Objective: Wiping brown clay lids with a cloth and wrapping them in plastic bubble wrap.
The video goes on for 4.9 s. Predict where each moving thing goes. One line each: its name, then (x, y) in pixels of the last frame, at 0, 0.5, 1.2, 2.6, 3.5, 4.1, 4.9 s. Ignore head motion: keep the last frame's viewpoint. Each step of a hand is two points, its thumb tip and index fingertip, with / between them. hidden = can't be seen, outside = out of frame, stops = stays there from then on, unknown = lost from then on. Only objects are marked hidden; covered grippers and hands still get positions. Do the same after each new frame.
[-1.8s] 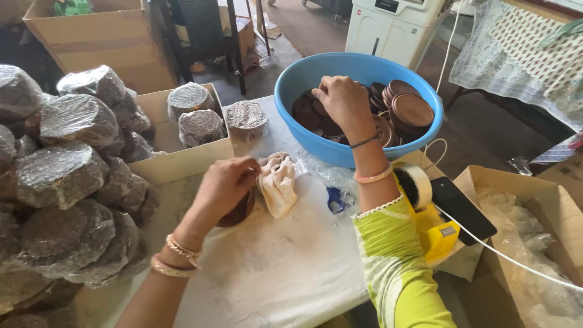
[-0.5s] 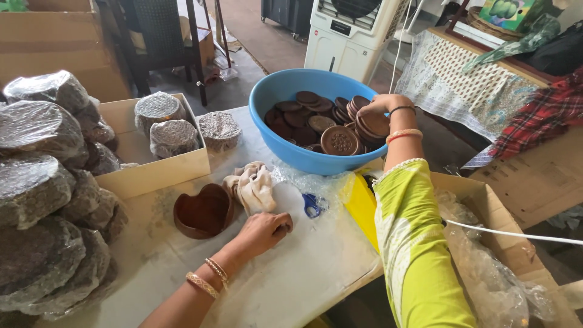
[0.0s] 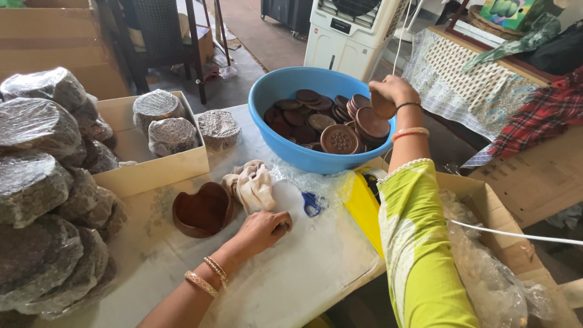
cream wiping cloth: (251, 186) (251, 186) (251, 186) (255, 182) (221, 200) (243, 178) (277, 193)
light brown clay lid: (383, 103) (363, 118) (351, 136) stops
brown clay lid: hidden hidden (367, 123) (210, 200) (210, 209) stops
left hand: (285, 228)/(287, 226) (285, 226)/(286, 224) (284, 224)/(286, 222) (204, 184)/(210, 172) (189, 185)/(194, 184) (208, 195)/(201, 191) (222, 200)/(207, 189)
right hand: (369, 87)/(382, 89) (341, 105)/(352, 104) (347, 119)/(365, 104) (255, 184)/(242, 165) (231, 229)/(200, 217) (235, 179)/(222, 163) (353, 84)/(363, 83)

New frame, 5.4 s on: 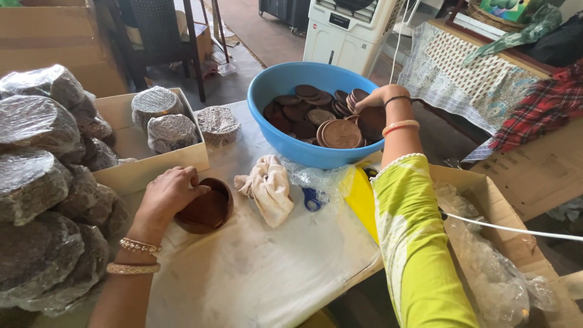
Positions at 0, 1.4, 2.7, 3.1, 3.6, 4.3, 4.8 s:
cream wiping cloth: (268, 189) (268, 189) (211, 223) (256, 166) (263, 185) stops
light brown clay lid: (342, 135) (198, 199) (197, 210) stops
left hand: (207, 191)/(192, 185) (188, 178)/(190, 168) (177, 194)/(185, 192) (174, 192)/(188, 190) (191, 206)/(188, 191) (197, 203)/(189, 187) (201, 189)/(191, 181)
right hand: (357, 112)/(367, 114) (235, 162)/(240, 158) (209, 228)/(186, 216) (253, 174)/(233, 145) (220, 193)/(214, 181) (272, 101)/(275, 97) (357, 117)/(368, 105)

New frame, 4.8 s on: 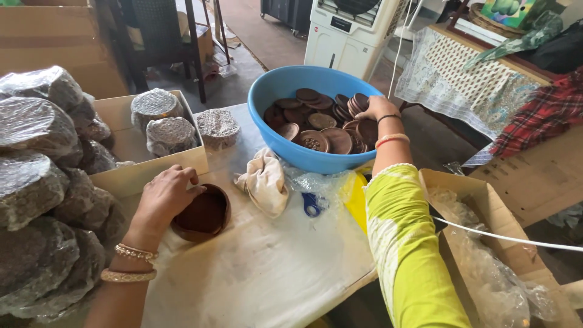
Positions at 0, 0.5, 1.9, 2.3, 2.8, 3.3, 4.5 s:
cream wiping cloth: (265, 181) (265, 181) (265, 181) (265, 181) (265, 181) (265, 181) (182, 175)
reddish clay lid: (361, 103) (346, 84) (200, 205) (197, 199) (215, 251) (228, 267) (228, 267)
brown clay lid: hidden (354, 63) (214, 154) (220, 164) (217, 151) (209, 140) hidden
left hand: (204, 189)/(193, 182) (204, 176)/(195, 173) (194, 195)/(195, 177) (194, 179)/(193, 168) (228, 225)/(241, 225) (177, 139)/(199, 127) (178, 153)/(202, 139)
right hand: (357, 119)/(369, 107) (349, 74)/(360, 69) (224, 158)/(228, 147) (227, 165)/(224, 152) (228, 157)/(228, 142) (215, 149)/(220, 135) (192, 170)/(194, 138)

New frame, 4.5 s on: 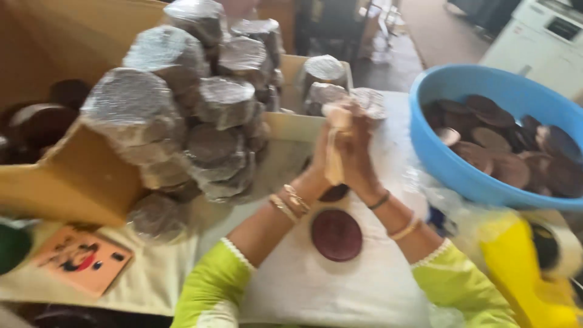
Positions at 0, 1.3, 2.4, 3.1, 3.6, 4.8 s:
cream wiping cloth: (336, 137) (386, 175) (393, 174) (393, 174) (383, 176) (386, 130)
reddish clay lid: (336, 234) (336, 234) (334, 246) (349, 138) (327, 121) (360, 141)
left hand: (331, 118)/(356, 112) (323, 162)/(325, 149) (334, 136)/(333, 134) (333, 115)/(356, 117) (311, 102)/(335, 92) (356, 125)/(363, 122)
right hand: (340, 136)/(352, 109) (371, 165)/(371, 150) (333, 249)/(305, 220) (357, 111)/(361, 112) (379, 171)/(368, 145) (390, 98)/(375, 107)

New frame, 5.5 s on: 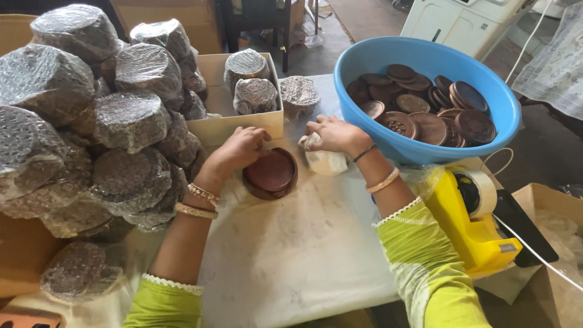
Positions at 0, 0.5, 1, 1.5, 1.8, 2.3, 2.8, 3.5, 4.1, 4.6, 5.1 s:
cream wiping cloth: (322, 157) (322, 163) (322, 163) (322, 163) (322, 163) (322, 163) (322, 163) (318, 161) (263, 126) (287, 116) (296, 117)
reddish clay lid: (270, 169) (268, 172) (302, 120) (460, 101) (467, 121) stops
dark brown clay lid: hidden hidden hidden hidden (456, 97) (463, 95) (347, 50) (251, 112) (262, 110) (271, 109) (263, 145)
left hand: (268, 154)/(268, 142) (262, 164)/(266, 148) (269, 133)/(267, 121) (274, 133)/(276, 127) (274, 138)/(276, 133) (273, 133)/(273, 129) (255, 107)/(273, 112) (230, 104)/(239, 93) (268, 123)/(271, 108) (268, 122)/(262, 107) (254, 131)/(262, 114)
right hand: (308, 151)/(309, 132) (284, 161)/(282, 141) (298, 108)/(298, 95) (463, 73)/(466, 74) (467, 85)/(474, 88) (461, 94)/(475, 89) (352, 59)/(344, 41) (318, 168)/(303, 144) (268, 128)/(268, 104) (291, 113)/(295, 104) (297, 108)/(299, 104)

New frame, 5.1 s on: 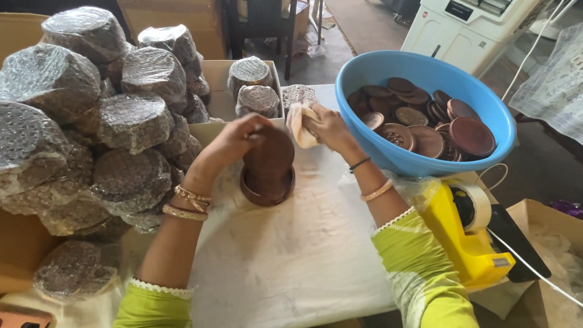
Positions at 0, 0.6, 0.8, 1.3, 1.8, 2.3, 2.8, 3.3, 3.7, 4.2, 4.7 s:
cream wiping cloth: (302, 125) (314, 157) (313, 149) stops
dark brown clay lid: (269, 151) (268, 177) stops
brown clay lid: hidden hidden hidden hidden hidden (441, 104) (339, 60) (251, 123) (254, 123) (265, 126) (274, 142)
clear bubble wrap sheet: (412, 190) (412, 190) (412, 190) (412, 190) (412, 190) (412, 190) (412, 190) (412, 190) (356, 169) (318, 152) (283, 171)
left hand: (260, 137)/(269, 121) (261, 173)/(267, 155) (260, 181)/(267, 158) (271, 160)/(275, 145) (281, 148)/(279, 141) (281, 144)/(277, 139) (263, 102)/(284, 104) (222, 102)/(253, 86) (226, 101)/(258, 86) (244, 102)/(272, 92) (260, 114)/(282, 109)
right hand: (303, 116)/(305, 112) (301, 144)/(300, 135) (283, 175)/(281, 159) (296, 125)/(305, 120) (425, 77)/(439, 73) (437, 99)/(454, 99) (360, 61)/(358, 54) (313, 149)/(317, 131) (346, 173)/(334, 156) (311, 121)/(314, 116) (271, 138)/(266, 111)

